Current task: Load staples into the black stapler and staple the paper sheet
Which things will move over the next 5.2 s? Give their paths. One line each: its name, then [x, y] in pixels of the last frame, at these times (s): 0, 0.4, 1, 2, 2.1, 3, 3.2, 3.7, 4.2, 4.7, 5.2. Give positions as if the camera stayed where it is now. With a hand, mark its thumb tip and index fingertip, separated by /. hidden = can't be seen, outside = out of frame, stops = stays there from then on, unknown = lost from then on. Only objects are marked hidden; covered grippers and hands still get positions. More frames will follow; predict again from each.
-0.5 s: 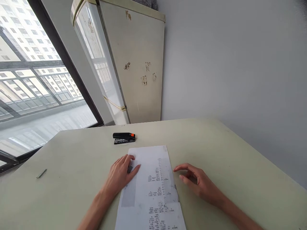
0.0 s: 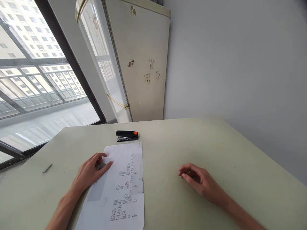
black stapler with orange button: [127, 135] [127, 135] [127, 135] [127, 135] [127, 135] [138, 132] [154, 148] [180, 176] [180, 179] stops
left hand: [111, 163]/[106, 159] [95, 153]/[93, 156] [97, 155]/[95, 155] [98, 153]/[97, 154] [101, 149]/[100, 150] [135, 133]/[133, 130] [152, 149]/[149, 144] [177, 179]/[175, 172] [166, 187]/[167, 172] [164, 188]/[159, 167] [165, 189]/[162, 173]
right hand: [184, 173]/[181, 176] [184, 172]/[181, 177] [184, 171]/[181, 177] [183, 172]/[180, 177] [183, 172]/[181, 177] [184, 172]/[181, 176] [188, 165]/[184, 168] [189, 164]/[186, 168] [191, 165]/[187, 174] [192, 168]/[182, 169] [194, 168]/[185, 171]

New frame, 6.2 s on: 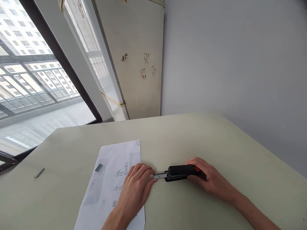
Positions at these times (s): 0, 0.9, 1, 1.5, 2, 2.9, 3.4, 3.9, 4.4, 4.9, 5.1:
strip of metal staples: [99, 167] [99, 167] [99, 167] [117, 159] [141, 170] [136, 174] [134, 177] [141, 172] [142, 170] stops

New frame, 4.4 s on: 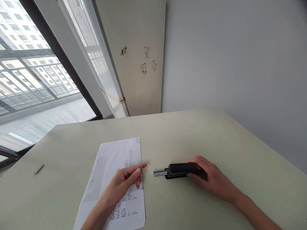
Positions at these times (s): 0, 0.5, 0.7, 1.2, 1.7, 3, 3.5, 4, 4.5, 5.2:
black stapler with orange button: [184, 170] [184, 170] [184, 170] [184, 170] [184, 170] [184, 170] [183, 173] [181, 177] stops
strip of metal staples: [141, 169] [141, 167] [142, 168] [146, 169] [157, 173] [159, 173] [164, 177] hidden hidden hidden
left hand: [142, 168]/[145, 174] [141, 166]/[147, 173] [140, 165]/[147, 165] [147, 170]/[150, 167] [156, 175]/[159, 171] [153, 176]/[154, 172] [159, 179]/[162, 180] [163, 181]/[165, 184] [162, 180]/[163, 186] [148, 173]/[147, 158]
right hand: [189, 172]/[187, 169] [189, 172]/[187, 169] [188, 171]/[187, 169] [189, 171]/[187, 169] [189, 172]/[187, 169] [190, 172]/[186, 168] [188, 176]/[184, 171] [186, 179]/[180, 174] [185, 180]/[180, 175] [184, 178]/[181, 174]

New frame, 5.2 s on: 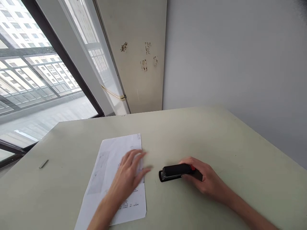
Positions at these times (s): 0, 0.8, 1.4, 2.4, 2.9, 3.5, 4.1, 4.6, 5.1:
black stapler with orange button: [179, 172] [186, 156] [186, 156] [189, 158] [187, 161] [181, 164] [179, 165] [188, 161] [188, 161]
printed white paper sheet: [116, 175] [137, 180] [144, 185] [153, 193] [151, 197] [151, 202] [151, 204] stops
left hand: [148, 168]/[147, 154] [132, 160]/[123, 148] [139, 163]/[134, 149] [142, 160]/[137, 161] [144, 165]/[142, 159] [159, 182]/[159, 165] stops
right hand: [184, 173]/[180, 169] [189, 158]/[186, 153] [190, 159]/[187, 154] [190, 160]/[187, 155] [189, 163]/[186, 152] [163, 141]/[161, 145] [163, 144]/[161, 146] [162, 146]/[161, 145] [163, 146]/[161, 144]

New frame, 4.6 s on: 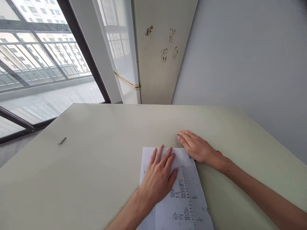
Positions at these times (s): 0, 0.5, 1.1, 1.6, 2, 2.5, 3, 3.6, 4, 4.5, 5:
black stapler with orange button: [205, 155] [206, 155] [196, 159] [196, 159] [216, 154] [196, 157] [206, 154] [201, 144] stops
printed white paper sheet: [173, 188] [173, 189] [172, 190] [172, 191] [172, 190] [172, 191] [173, 187] [175, 178] [180, 180] [193, 181] [198, 176]
left hand: [177, 170]/[178, 156] [177, 170]/[178, 156] [177, 169]/[179, 156] [178, 170]/[178, 156] [177, 170]/[178, 156] [176, 169]/[176, 155] [168, 161]/[169, 149] [152, 145]/[147, 145] [154, 146]/[149, 145] [159, 150]/[156, 158] [154, 145]/[152, 155]
right hand: [180, 137]/[176, 137] [180, 138]/[176, 136] [180, 137]/[177, 137] [180, 138]/[176, 137] [178, 141]/[177, 136] [181, 135]/[177, 132] [206, 157]/[200, 148] [205, 146]/[201, 139] [208, 147]/[208, 136] [215, 161]/[213, 155] [208, 173]/[209, 175]

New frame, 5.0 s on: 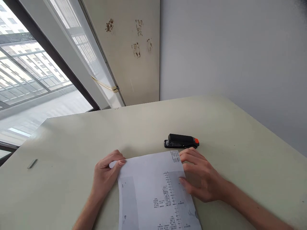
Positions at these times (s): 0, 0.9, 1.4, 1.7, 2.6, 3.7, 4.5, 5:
black stapler with orange button: [181, 141] [181, 141] [181, 141] [181, 141] [181, 141] [167, 161] [167, 162] [172, 159]
printed white paper sheet: [156, 193] [223, 164] [233, 150] [233, 143] [242, 137] [243, 140] stops
left hand: [124, 157]/[123, 168] [123, 148]/[127, 149] [125, 149]/[127, 150] [127, 150]/[129, 151] [129, 152]/[131, 153] [153, 174]/[153, 165] [152, 173]/[150, 163] [132, 155]/[156, 155]
right hand: [183, 177]/[183, 180] [208, 130]/[212, 124] [206, 131]/[208, 126] [204, 133]/[204, 127] [209, 129]/[207, 125] [182, 150]/[171, 154] [175, 164]/[171, 157] [177, 153]/[175, 156]

